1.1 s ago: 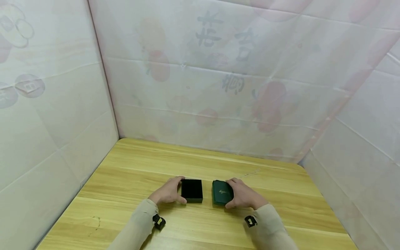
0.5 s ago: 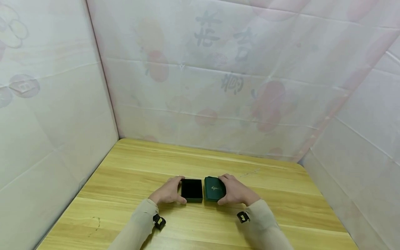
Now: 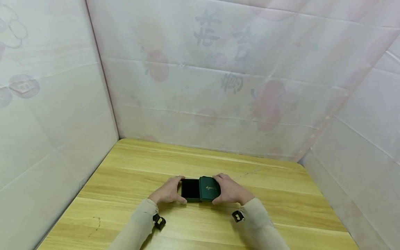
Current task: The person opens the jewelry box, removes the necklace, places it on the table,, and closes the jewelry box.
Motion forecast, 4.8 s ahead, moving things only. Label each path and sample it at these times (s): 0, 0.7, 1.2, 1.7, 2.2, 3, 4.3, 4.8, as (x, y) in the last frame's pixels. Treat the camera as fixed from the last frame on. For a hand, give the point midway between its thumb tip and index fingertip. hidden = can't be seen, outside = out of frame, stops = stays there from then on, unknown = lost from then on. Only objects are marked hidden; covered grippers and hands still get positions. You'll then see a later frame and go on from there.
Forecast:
green jewelry box lid with gold lettering: (210, 187) (204, 189) (202, 189) (199, 188) (198, 188) (198, 187) (193, 186) (193, 186)
right hand: (218, 191) (212, 191) (209, 191) (207, 190) (206, 190) (205, 190) (201, 187) (199, 188)

